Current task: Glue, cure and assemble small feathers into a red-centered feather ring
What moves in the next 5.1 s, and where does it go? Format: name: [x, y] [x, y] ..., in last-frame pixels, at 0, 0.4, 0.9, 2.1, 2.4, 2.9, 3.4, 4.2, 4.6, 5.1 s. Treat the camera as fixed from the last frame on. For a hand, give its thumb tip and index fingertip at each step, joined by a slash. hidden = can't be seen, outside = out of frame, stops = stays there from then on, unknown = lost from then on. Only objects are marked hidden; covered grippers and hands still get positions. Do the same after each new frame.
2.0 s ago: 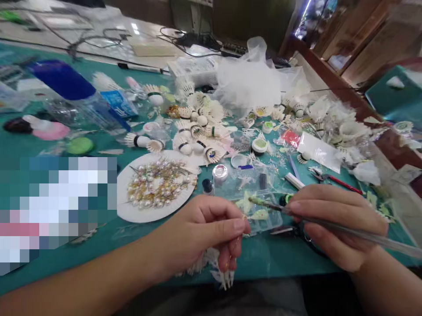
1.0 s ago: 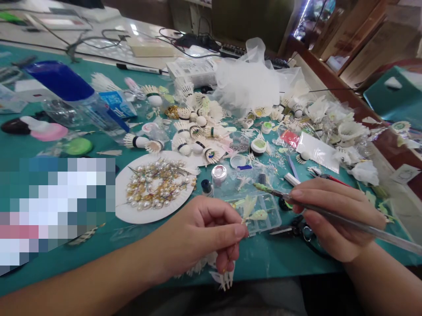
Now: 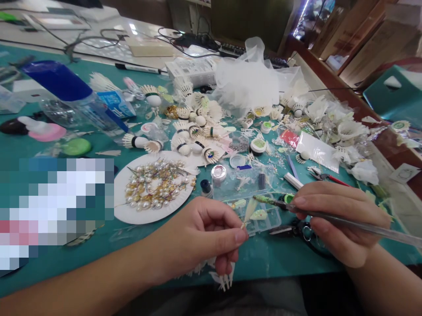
small pale green-tinted feather: [249, 212] [251, 214] [251, 216] [251, 218] [251, 218] [248, 215] [240, 205] [241, 203] stops
thin brush with clear handle: [333, 219] [337, 201] [326, 185] [309, 176] [306, 182] [323, 171] [328, 230] [326, 232] [319, 228] [317, 239]
left hand: [257, 237]/[241, 244] [253, 238]/[237, 246] [248, 245]/[235, 250] [246, 245]/[237, 252] [245, 245]/[236, 252] [243, 240]/[236, 247] [238, 226]/[233, 240] [237, 226]/[230, 240] stops
right hand: [309, 219]/[293, 205] [327, 200]/[314, 195] [302, 191]/[302, 199] [289, 188]/[303, 198] [292, 193]/[297, 201] [307, 174]/[310, 188] [300, 229]/[285, 216] [298, 224]/[281, 216] [290, 221]/[277, 213] [289, 231]/[271, 222]

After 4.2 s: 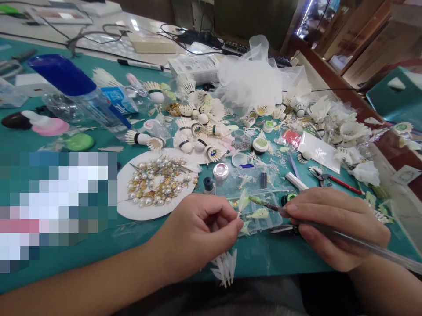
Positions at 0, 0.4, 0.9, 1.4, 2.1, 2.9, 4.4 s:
thin brush with clear handle: [330, 231] [322, 227] [320, 237] [317, 241] [321, 230] [319, 229] [316, 231]
right hand: [301, 223]/[285, 215] [293, 220]/[280, 212] [292, 229]/[275, 220] [290, 233]/[275, 223] [292, 222]/[282, 211] [290, 222]/[279, 212] [290, 220]/[279, 212]

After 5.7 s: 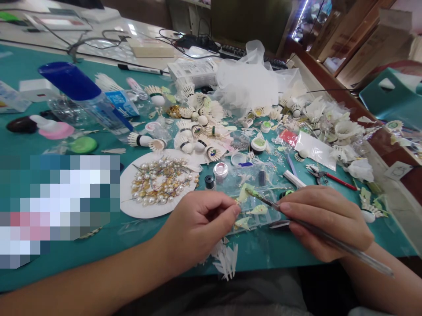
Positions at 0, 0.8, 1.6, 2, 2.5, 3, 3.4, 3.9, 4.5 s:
thin brush with clear handle: [313, 229] [310, 225] [307, 230] [312, 233] [313, 221] [310, 226] [320, 213] [305, 224] [309, 222]
left hand: [235, 205]/[236, 225] [235, 206]/[232, 228] [235, 206]/[230, 229] [234, 206]/[228, 228] [234, 206]/[228, 228] [234, 205]/[228, 230] [233, 202]/[231, 230] [232, 201]/[241, 222] [233, 202]/[240, 221]
right hand: [292, 220]/[279, 213] [287, 213]/[277, 207] [284, 220]/[271, 214] [291, 223]/[277, 215] [290, 212]/[279, 204] [288, 219]/[276, 211] [296, 208]/[289, 194] [286, 215]/[275, 207] [288, 215]/[277, 207]

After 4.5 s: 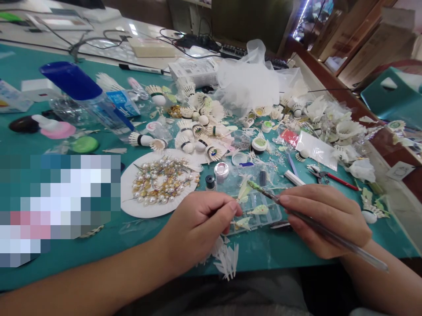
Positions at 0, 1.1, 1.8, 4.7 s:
small pale green-tinted feather: [243, 190] [247, 194] [246, 192] [268, 236]
thin brush with clear handle: [311, 223] hidden [327, 206] hidden
left hand: [234, 202]/[241, 221] [238, 206]/[235, 231] [241, 206]/[241, 229] [252, 245]/[263, 241]

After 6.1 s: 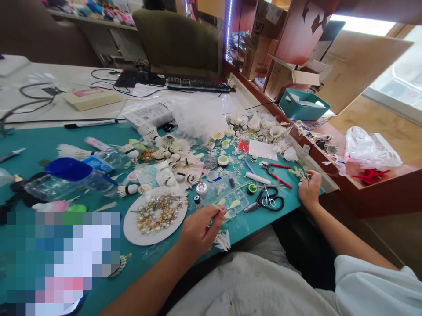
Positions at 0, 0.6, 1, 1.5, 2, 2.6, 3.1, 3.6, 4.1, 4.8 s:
small pale green-tinted feather: [226, 213] [227, 213] [226, 213] [224, 214] [227, 215] [227, 211] [227, 218] [223, 207] [225, 202] [229, 219]
left hand: [219, 213]/[225, 216] [221, 215]/[226, 218] [220, 215]/[225, 220] [221, 217]/[226, 220] [222, 220]/[227, 220] [221, 218]/[225, 213] [221, 221]/[223, 216] [218, 215]/[225, 212] [222, 211]/[228, 210] [220, 222]/[228, 219]
right hand: [301, 173]/[306, 170] [299, 175]/[300, 172] [299, 176]/[298, 174] [289, 171]/[286, 170] [247, 165]/[252, 164] [229, 159]/[232, 153] [186, 184]/[173, 185] [179, 184]/[179, 192] [183, 188]/[184, 193] [181, 177]/[179, 184]

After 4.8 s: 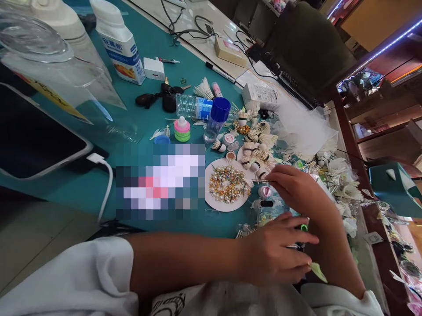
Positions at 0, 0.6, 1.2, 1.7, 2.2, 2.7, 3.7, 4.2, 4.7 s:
small pale green-tinted feather: [318, 271] [314, 273] [305, 261] [305, 261] [305, 260] [301, 248] [302, 249] [302, 250] [300, 242]
left hand: [311, 268]/[306, 263] [307, 273]/[310, 274] [298, 260]/[305, 271] [297, 259]/[305, 271] [297, 258]/[307, 270] [297, 252]/[303, 265] [297, 253]/[303, 265] [296, 253]/[304, 266] [296, 250]/[300, 264]
right hand: [276, 181]/[266, 182] [336, 229]/[331, 223] [311, 214]/[304, 212] [306, 212]/[302, 212] [308, 213]/[302, 213] [306, 212]/[301, 212] [306, 212]/[301, 212] [304, 212]/[301, 212] [314, 216]/[306, 214]

